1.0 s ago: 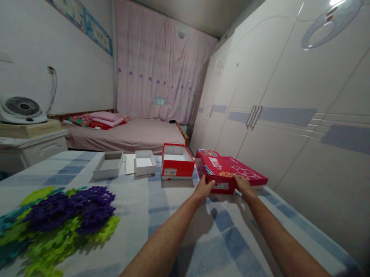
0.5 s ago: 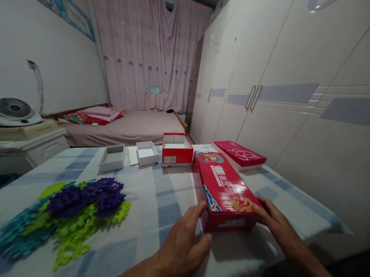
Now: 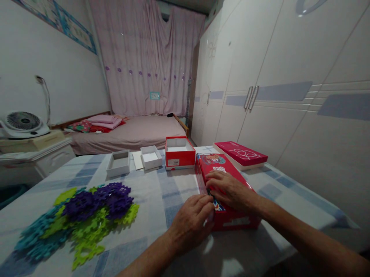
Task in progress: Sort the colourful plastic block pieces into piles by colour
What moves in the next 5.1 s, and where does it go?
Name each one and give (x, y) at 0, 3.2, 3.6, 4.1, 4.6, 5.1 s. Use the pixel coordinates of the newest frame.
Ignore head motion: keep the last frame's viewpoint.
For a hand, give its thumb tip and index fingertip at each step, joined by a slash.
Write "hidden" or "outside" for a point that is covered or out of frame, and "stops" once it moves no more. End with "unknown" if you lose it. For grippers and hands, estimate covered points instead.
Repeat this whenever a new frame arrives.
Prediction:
red shoebox with hinged printed lid: (227, 191) (143, 152) (126, 154) (119, 159) (116, 160) (114, 167)
bunch of orange block pieces: hidden (147, 179) (129, 184) (127, 187) (120, 193) (125, 201)
left hand: (213, 219)/(218, 209) (131, 209)/(142, 199) (126, 205)/(134, 196) (131, 202)/(138, 193) (129, 203)/(138, 195) (136, 204)/(144, 199)
right hand: (210, 191)/(208, 192) (98, 125)/(114, 129) (58, 134)/(81, 133) (35, 145)/(60, 141) (8, 151)/(43, 145) (13, 160)/(44, 157)

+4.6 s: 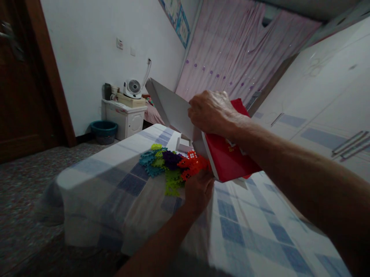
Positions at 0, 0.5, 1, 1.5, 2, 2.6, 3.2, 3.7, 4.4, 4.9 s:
red shoebox with hinged printed lid: (214, 142) (217, 149) (251, 153) outside (356, 183) (333, 184) (315, 182) stops
magenta box lid with flower design: (247, 171) (247, 171) (247, 171) (247, 171) (247, 171) (247, 171) (347, 198) (348, 193) (350, 188) (292, 170)
bunch of orange block pieces: (193, 165) (193, 173) stops
left hand: (212, 177)/(216, 175) (215, 181)/(218, 180) (209, 180)/(218, 176) (210, 179)/(213, 175) (223, 193)/(224, 192) (220, 197)/(219, 199) stops
right hand: (189, 113)/(193, 115) (194, 119)/(194, 123) (248, 123)/(248, 128) outside unknown

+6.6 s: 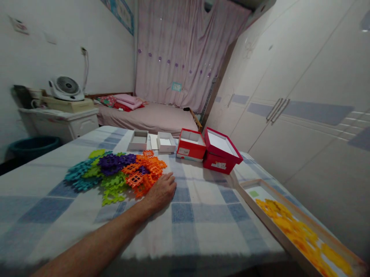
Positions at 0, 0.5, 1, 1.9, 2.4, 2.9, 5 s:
shallow beige box tray: hidden (241, 226) (206, 179) (118, 159) (107, 158) hidden hidden
bunch of yellow block pieces: hidden (244, 232) (179, 191) (142, 167) (142, 173) (153, 178) (153, 178)
left hand: (174, 188)/(174, 190) (188, 210)/(191, 196) (170, 218)/(177, 213) (151, 191)/(149, 197) (157, 188)/(155, 198) unknown

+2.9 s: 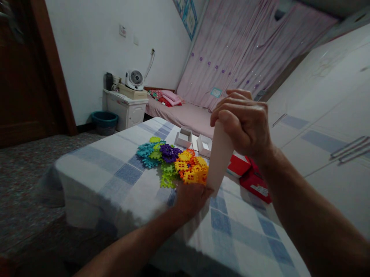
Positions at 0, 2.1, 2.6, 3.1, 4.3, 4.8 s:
shallow beige box tray: (220, 156) hidden (346, 234) hidden (302, 206) (302, 206)
pile of colourful plastic block pieces: (171, 162) (171, 162) (171, 162) (171, 162) (171, 162) (179, 170)

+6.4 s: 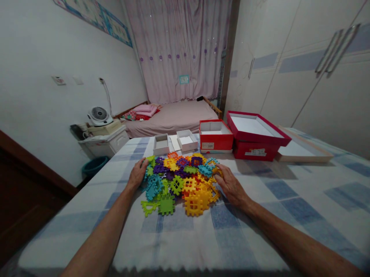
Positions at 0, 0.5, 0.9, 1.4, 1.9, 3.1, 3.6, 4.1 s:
pile of colourful plastic block pieces: (179, 183) (183, 185) (186, 188) (188, 194) (189, 192) (194, 193) (195, 197) (193, 196)
left hand: (147, 161)/(147, 158) (169, 160)/(167, 157) (192, 161)/(193, 156) (166, 154)/(164, 154) unknown
right hand: (217, 175)/(213, 165) (216, 176)/(213, 166) (217, 175)/(215, 165) (223, 170)/(221, 162) (219, 174)/(217, 165) (222, 172)/(219, 165) stops

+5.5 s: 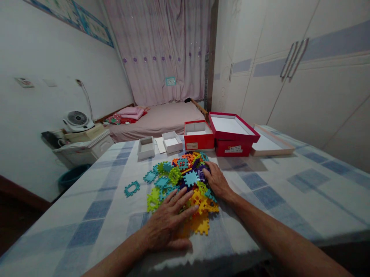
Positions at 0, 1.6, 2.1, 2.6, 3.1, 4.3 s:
left hand: (190, 248)/(199, 208) (172, 160)/(176, 157) (113, 187)/(109, 181) (140, 167)/(138, 165) (155, 165)/(156, 163) (159, 166)/(161, 164)
right hand: (204, 168)/(202, 162) (204, 168)/(204, 162) (236, 170)/(236, 164) (235, 170)/(235, 164) (219, 175)/(215, 163) (217, 169)/(214, 171)

